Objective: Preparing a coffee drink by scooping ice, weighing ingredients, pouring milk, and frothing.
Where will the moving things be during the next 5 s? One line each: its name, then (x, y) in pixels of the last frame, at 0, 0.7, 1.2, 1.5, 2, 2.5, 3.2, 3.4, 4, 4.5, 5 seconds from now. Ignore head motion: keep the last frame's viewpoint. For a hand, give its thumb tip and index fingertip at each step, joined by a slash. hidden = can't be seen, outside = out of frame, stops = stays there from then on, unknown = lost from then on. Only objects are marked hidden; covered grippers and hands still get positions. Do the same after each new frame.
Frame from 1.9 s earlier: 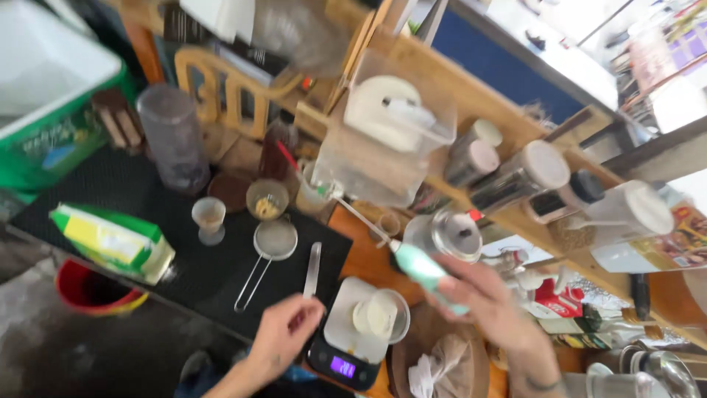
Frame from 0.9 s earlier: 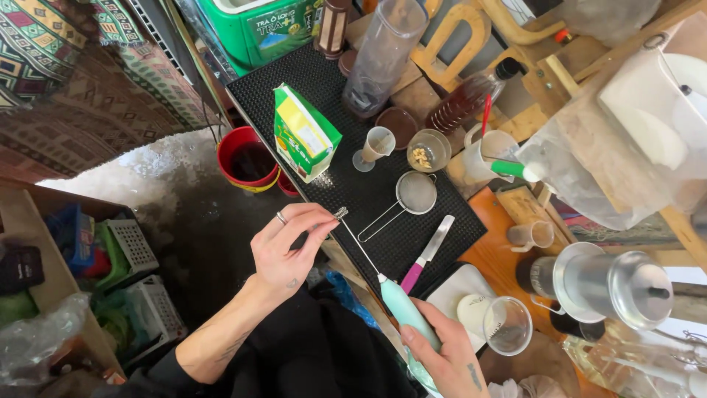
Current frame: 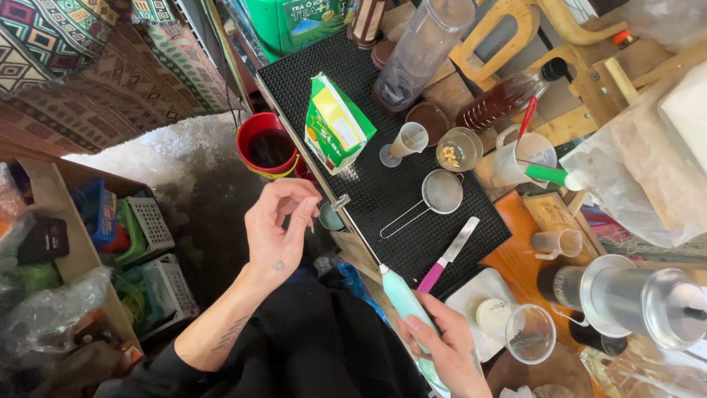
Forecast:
mint green handheld milk frother: (402, 301) (408, 327) (402, 325) (394, 325) (384, 326) (382, 326) (381, 323) (380, 321) (385, 324) (399, 321) (460, 374)
left hand: (311, 198)/(308, 196) (316, 221)/(315, 221) (280, 221)/(286, 189) (309, 241)/(316, 242) (327, 284)/(338, 296) (328, 296)/(340, 308) (329, 297)/(337, 315) (327, 297)/(334, 315) (324, 295)/(332, 305) (313, 281)/(315, 292) (230, 257)/(215, 275)
right hand: (406, 317)/(399, 316) (417, 346)/(402, 344) (410, 344)/(398, 345) (405, 343)/(388, 339) (397, 340)/(371, 332) (396, 340)/(368, 331) (393, 335)/(369, 331) (393, 335)/(367, 328) (397, 337)/(369, 330) (408, 333)/(392, 334) outside/(471, 358)

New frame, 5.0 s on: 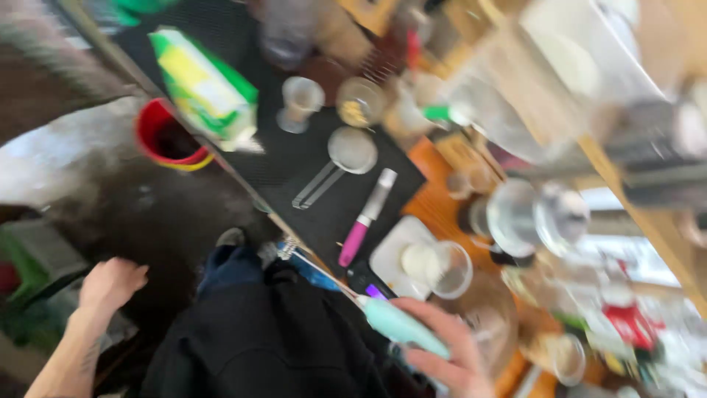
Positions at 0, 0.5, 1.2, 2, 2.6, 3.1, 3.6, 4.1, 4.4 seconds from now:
mint green handheld milk frother: (395, 324) (509, 301) (472, 276) (472, 282) (478, 289) (478, 304) (470, 313) (465, 319) (461, 311)
clear plastic cup of milk: (437, 266) (437, 266) (437, 266) (437, 266) (444, 268) (437, 280) (426, 283) (421, 283) (420, 283)
left hand: (148, 265)/(133, 289) (189, 253)/(183, 249) (225, 244)/(214, 248) (326, 242)/(328, 237) (437, 296)/(447, 242) (423, 306)/(440, 252) (413, 307)/(427, 254) stops
right hand: (410, 356)/(404, 306) (508, 307)/(501, 307) (465, 277)/(485, 297) (470, 287)/(473, 283) (477, 293)/(476, 292) (475, 312)/(474, 300) (468, 321)/(467, 309) (462, 325)/(460, 314) (459, 319)/(457, 306)

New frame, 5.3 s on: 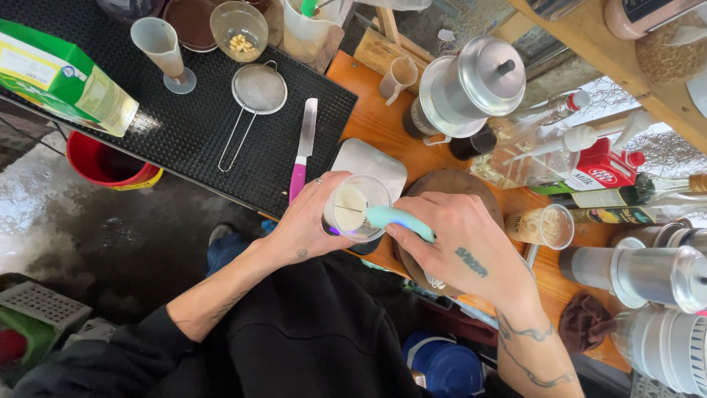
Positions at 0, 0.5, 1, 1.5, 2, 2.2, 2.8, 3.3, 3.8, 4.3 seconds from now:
mint green handheld milk frother: (395, 219) (400, 214) (399, 217) (398, 218) (396, 227) (396, 220) (376, 225) (347, 224) (252, 219) (137, 201)
clear plastic cup of milk: (357, 208) (354, 207) (352, 206) (350, 206) (350, 210) (349, 212) (334, 218) (304, 220) (202, 217) (88, 215)
left hand: (364, 241)/(356, 180) (364, 239)/(354, 179) (361, 239)/(351, 179) (359, 238)/(349, 177) (358, 240)/(349, 181) (356, 242)/(347, 182) (350, 248)/(335, 188) (331, 248)/(307, 189) (260, 244)/(231, 181) (180, 239)/(144, 174)
right hand: (394, 227)/(389, 217) (398, 222)/(396, 213) (398, 224)/(397, 217) (395, 223)/(395, 217) (391, 230)/(393, 227) (391, 227)/(393, 221) (374, 235)/(374, 227) (346, 234)/(346, 226) (247, 231)/(263, 226) (126, 213)/(150, 209)

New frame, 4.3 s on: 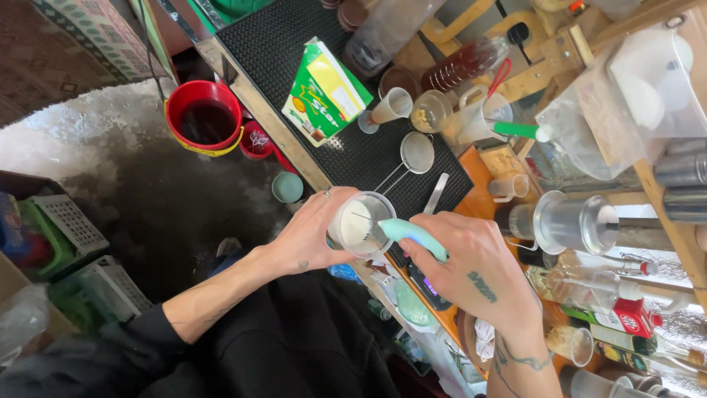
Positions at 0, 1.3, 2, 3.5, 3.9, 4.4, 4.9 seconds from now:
mint green handheld milk frother: (410, 233) (347, 206) outside hidden hidden hidden hidden
clear plastic cup of milk: (361, 224) (302, 201) (199, 149) outside outside outside outside
left hand: (366, 254)/(364, 197) (308, 231)/(300, 174) (232, 175)/(214, 132) outside outside outside outside
right hand: (405, 240)/(410, 240) (345, 216)/(346, 203) outside outside outside outside outside

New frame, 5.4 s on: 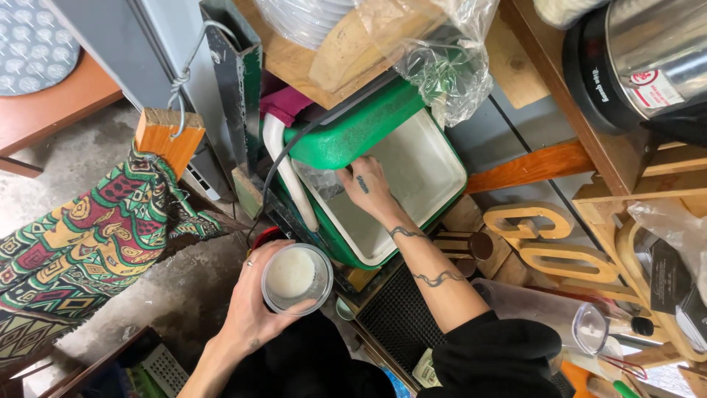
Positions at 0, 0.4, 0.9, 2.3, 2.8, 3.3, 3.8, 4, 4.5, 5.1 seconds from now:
clear plastic cup of milk: (296, 279) (291, 276) (279, 272) (294, 263) (284, 273) (295, 274) (299, 279) (297, 278) (306, 260) (290, 257)
metal ice scoop: (324, 181) (325, 182) (334, 185) (378, 180) (336, 186) (335, 182) (343, 182) (350, 181) (379, 187) (341, 209)
left hand: (314, 304)/(290, 247) (308, 302)/(284, 247) (296, 297)/(272, 246) (316, 287)/(281, 234) (305, 295)/(272, 245) (312, 299)/(284, 247) (313, 304)/(289, 252) (313, 304)/(289, 252) (321, 286)/(294, 237) (309, 279)/(275, 234)
right hand: (339, 168)/(357, 177) (342, 167)/(359, 180) (356, 171)/(364, 176) (403, 172)/(402, 181) (357, 173)/(357, 177) (358, 171)/(361, 177) (371, 169)/(367, 174) (377, 175)/(375, 178) (412, 179)/(408, 183) (372, 191)/(373, 199)

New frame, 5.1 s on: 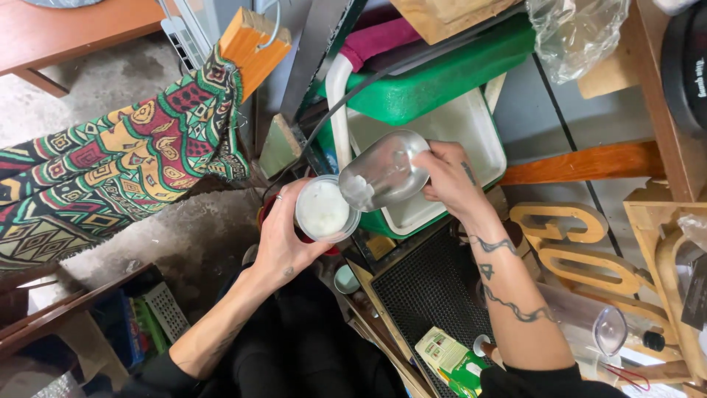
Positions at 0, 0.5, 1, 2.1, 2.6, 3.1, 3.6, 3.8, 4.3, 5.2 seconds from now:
clear plastic cup of milk: (326, 209) (351, 236) (381, 276) outside outside outside outside outside outside outside
metal ice scoop: (386, 170) (450, 162) (438, 184) hidden hidden hidden hidden hidden hidden hidden
left hand: (341, 234)/(316, 183) (345, 259)/(326, 206) (363, 308)/(362, 246) outside outside outside outside outside/(572, 397) (574, 393)/(569, 389) outside
right hand: (416, 160)/(416, 167) (475, 172)/(479, 176) (531, 266)/(517, 250) outside outside outside outside outside outside outside

